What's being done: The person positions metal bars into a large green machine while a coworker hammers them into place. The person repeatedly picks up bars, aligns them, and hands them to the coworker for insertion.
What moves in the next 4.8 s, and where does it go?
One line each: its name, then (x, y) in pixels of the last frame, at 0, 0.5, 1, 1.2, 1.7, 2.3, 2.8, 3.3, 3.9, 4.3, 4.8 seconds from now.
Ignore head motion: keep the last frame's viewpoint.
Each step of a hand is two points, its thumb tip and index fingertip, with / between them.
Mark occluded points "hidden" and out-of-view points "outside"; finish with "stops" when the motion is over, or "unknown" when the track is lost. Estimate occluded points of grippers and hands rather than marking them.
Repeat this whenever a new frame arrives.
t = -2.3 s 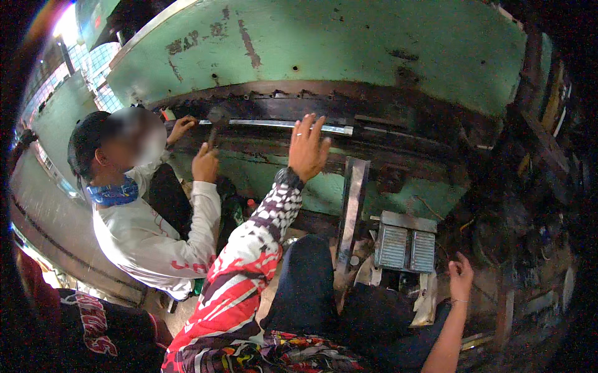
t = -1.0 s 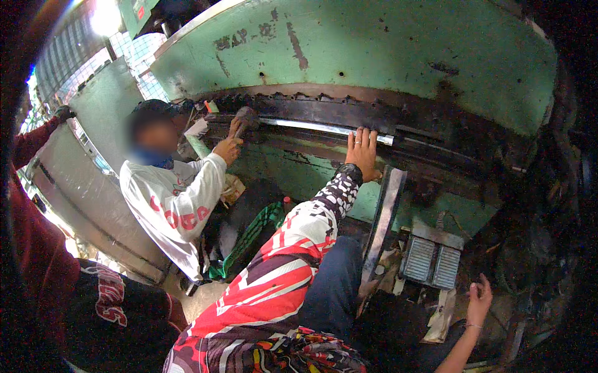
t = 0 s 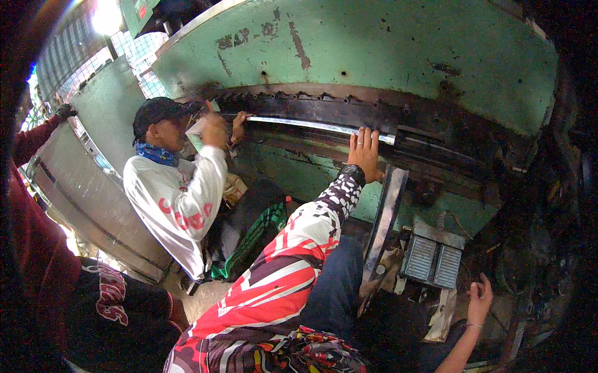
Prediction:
long shiny bent metal bar: (318, 125) (320, 124) (319, 125) (319, 125) (325, 128) (322, 128) (325, 132) (319, 135) (328, 137) stops
left hand: (384, 169)/(374, 131) (385, 167)/(375, 131) (384, 171)/(375, 130) (382, 171)/(374, 130) (382, 161)/(374, 131) (367, 147)/(362, 131) (372, 150)/(369, 136) (367, 153)/(366, 141) (370, 154)/(375, 142) (371, 157)/(377, 146) (376, 156)/(378, 142)
right hand: (475, 285)/(485, 275) (476, 285)/(485, 275) (476, 284)/(485, 275) (475, 284)/(485, 274) (474, 286)/(483, 277) (421, 286)/(430, 270) (405, 295)/(414, 280) (405, 293)/(413, 278) (410, 295)/(418, 279) (417, 293)/(422, 280) (415, 294)/(422, 280)

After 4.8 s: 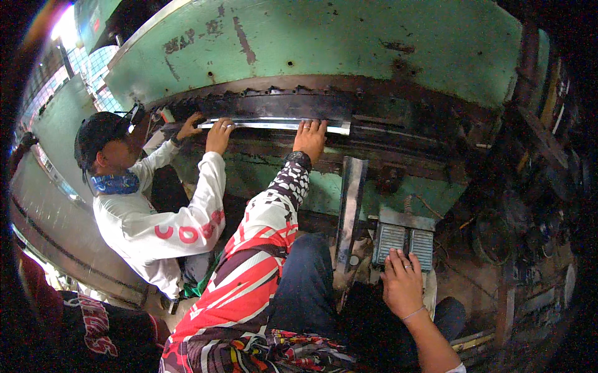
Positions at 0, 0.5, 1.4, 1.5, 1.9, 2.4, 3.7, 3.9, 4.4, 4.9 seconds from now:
long shiny bent metal bar: (273, 123) (274, 121) (392, 142) (377, 125) (293, 178) (287, 183) (340, 160) (345, 157) (347, 155) (336, 161)
short folded sheet-metal piece: hidden hidden hidden hidden (435, 265) (435, 265) (487, 141) (409, 106) (357, 87) (346, 115)
left hand: (325, 137)/(325, 123) (319, 134)/(320, 122) (363, 134)/(366, 122) (348, 129)/(344, 107) (281, 142)/(283, 130) (260, 160)/(287, 158) (371, 180)/(332, 131) (380, 177)/(337, 123) (383, 169)/(340, 122) (370, 167)/(333, 134)
right hand: (385, 276)/(390, 259) (380, 279)/(385, 264) (389, 240)/(401, 215) (410, 226)/(424, 199) (479, 246)/(490, 232) (454, 255)/(462, 253) (498, 183)/(499, 144) (450, 149)/(425, 86) (397, 111)/(331, 67) (352, 151)/(348, 107)

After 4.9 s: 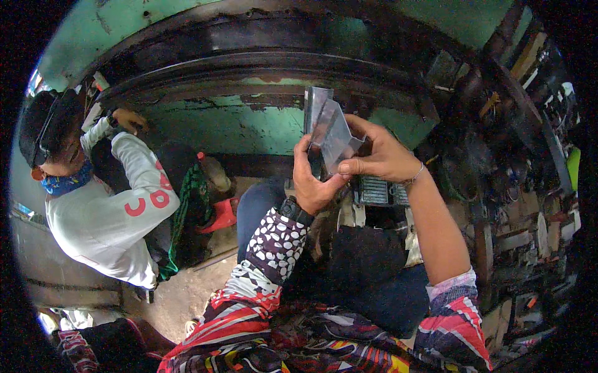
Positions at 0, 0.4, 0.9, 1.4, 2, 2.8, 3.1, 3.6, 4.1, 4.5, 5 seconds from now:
long shiny bent metal bar: (317, 163) (323, 168) (321, 167) (322, 169) (322, 169) (319, 166) (316, 168) (307, 167) (314, 184) (309, 165) (311, 131)
short folded sheet-metal piece: (335, 138) (339, 147) (345, 139) (343, 140) (341, 139) (338, 144) (333, 147) (321, 158) (313, 133) (394, 115) (405, 203)
left hand: (348, 171)/(313, 135) (352, 176)/(319, 136) (355, 182)/(314, 136) (354, 185)/(319, 138) (346, 173)/(318, 139) (348, 178)/(314, 138) (345, 181)/(310, 141) (336, 179)/(301, 140) (323, 171)/(297, 138) (331, 167)/(303, 135) (326, 58)/(309, 22)
right hand: (340, 172)/(332, 117) (339, 185)/(316, 131) (337, 185)/(322, 126) (338, 186)/(321, 129) (337, 192)/(320, 125) (365, 174)/(370, 122) (376, 211)/(384, 176) (343, 199)/(362, 122) (307, 170)/(307, 102) (370, 122)/(378, 76) (417, 185)/(391, 169)

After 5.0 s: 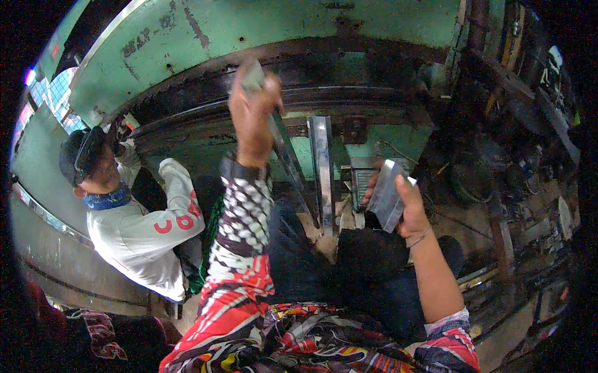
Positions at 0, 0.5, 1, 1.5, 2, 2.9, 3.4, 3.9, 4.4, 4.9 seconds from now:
long shiny bent metal bar: (278, 140) (259, 31) (329, 114) (372, 120) (302, 154) (295, 186) (289, 182) (287, 186) (280, 182) (282, 184)
short folded sheet-metal piece: (389, 195) (355, 190) (415, 164) (411, 132) (317, 153) (319, 160) (322, 160) (311, 166) (304, 167) (306, 173)
left hand: (271, 83)/(261, 61) (98, 18)/outside (159, 129)/(182, 101) (247, 172)/(265, 162) (302, 141)/(262, 108) (310, 187)/(286, 169) (319, 192)/(282, 160) (310, 184)/(282, 160) (300, 178)/(268, 159) (296, 182)/(273, 159)
right hand: (397, 175)/(377, 168) (349, 161)/(322, 164) (436, 130)/(411, 125) (427, 87)/(417, 84) (301, 144)/(307, 135) (303, 156)/(312, 124) (340, 128)/(333, 133) (326, 148)/(317, 152) (313, 159)/(310, 159) (316, 184)/(321, 150)

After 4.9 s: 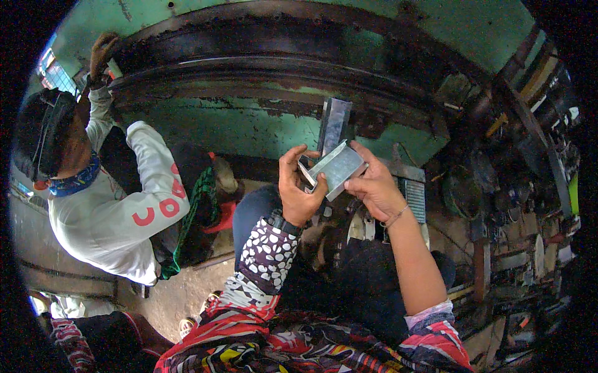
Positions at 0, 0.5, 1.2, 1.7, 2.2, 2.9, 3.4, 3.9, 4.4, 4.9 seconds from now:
long shiny bent metal bar: (307, 177) (308, 176) (314, 175) (312, 175) (321, 177) (321, 178) (321, 182) (324, 182) (316, 181) (320, 186)
short folded sheet-metal piece: (336, 169) (338, 169) hidden hidden (343, 189) (374, 162) (335, 174) (339, 173) (348, 188) (337, 186)
left hand: (323, 176)/(303, 144) (323, 178)/(303, 142) (330, 172)/(307, 138) (330, 172)/(306, 139) (336, 184)/(316, 143) (350, 192)/(317, 144) (348, 201)/(322, 151) (349, 202)/(325, 153) (338, 201)/(320, 158) (342, 213)/(322, 162)
right hand: (346, 184)/(351, 143) (354, 185)/(343, 139) (343, 184)/(315, 153) (340, 194)/(315, 164) (343, 214)/(328, 171) (386, 150)/(383, 138) (342, 176)/(339, 158) (334, 208)/(340, 157) (336, 219)/(346, 169) (329, 217)/(335, 168)

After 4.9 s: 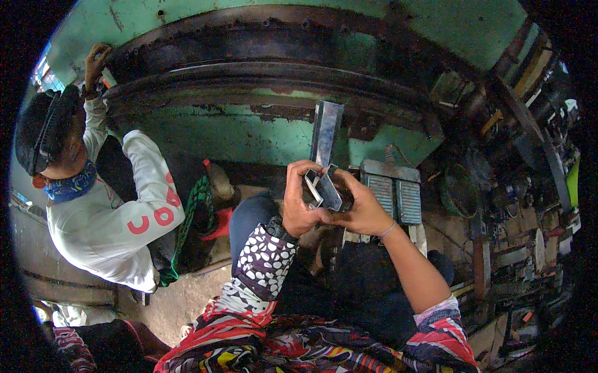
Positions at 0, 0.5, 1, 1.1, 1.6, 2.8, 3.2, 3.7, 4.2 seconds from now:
long shiny bent metal bar: (313, 190) (322, 200) (323, 204) (322, 204) (321, 203) (317, 200) (317, 203) (319, 203) (318, 198)
short folded sheet-metal piece: (330, 189) (327, 197) (328, 201) (326, 201) (326, 200) (328, 198) (330, 190) (336, 180) (338, 173)
left hand: (336, 217)/(314, 167) (337, 240)/(320, 168) (340, 223)/(323, 173) (336, 211)/(322, 173) (329, 203)/(322, 176) (295, 197)/(315, 176) (296, 189)/(315, 174) (309, 187)/(315, 171) (340, 210)/(311, 168)
right hand: (324, 221)/(328, 172) (326, 233)/(323, 187) (325, 236)/(321, 191) (327, 233)/(322, 192) (324, 239)/(321, 188) (320, 236)/(327, 179) (324, 232)/(335, 170) (326, 226)/(338, 155) (332, 217)/(339, 150)

